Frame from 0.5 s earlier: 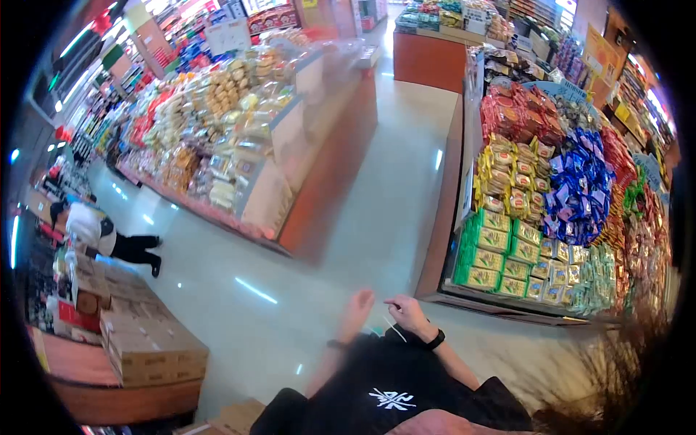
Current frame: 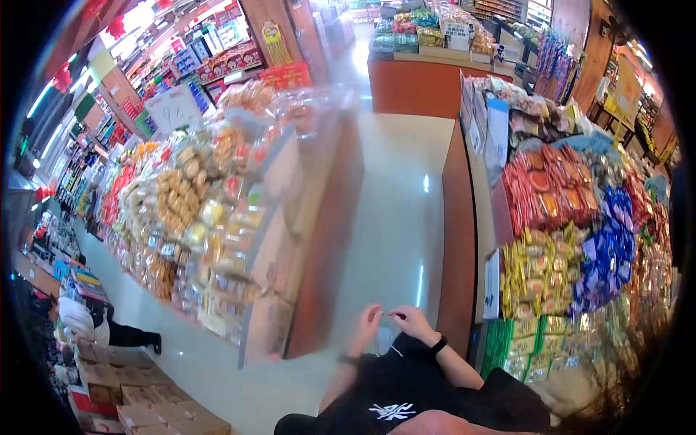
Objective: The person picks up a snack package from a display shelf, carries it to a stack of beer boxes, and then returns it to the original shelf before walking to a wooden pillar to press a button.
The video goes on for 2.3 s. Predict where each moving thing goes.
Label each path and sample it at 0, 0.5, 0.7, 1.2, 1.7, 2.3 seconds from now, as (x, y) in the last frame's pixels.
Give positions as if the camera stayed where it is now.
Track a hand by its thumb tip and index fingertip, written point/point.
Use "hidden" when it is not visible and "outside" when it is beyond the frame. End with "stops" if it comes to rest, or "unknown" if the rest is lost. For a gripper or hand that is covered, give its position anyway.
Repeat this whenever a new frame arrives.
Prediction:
left hand: (383, 316)/(381, 310) (383, 209)/(383, 206) (382, 163)/(382, 162) (384, 93)/(386, 96) outside outside
right hand: (392, 322)/(390, 316) (391, 218)/(390, 217) (398, 172)/(397, 173) (394, 117)/(393, 119) (415, 76)/(415, 80) (441, 58)/(440, 59)

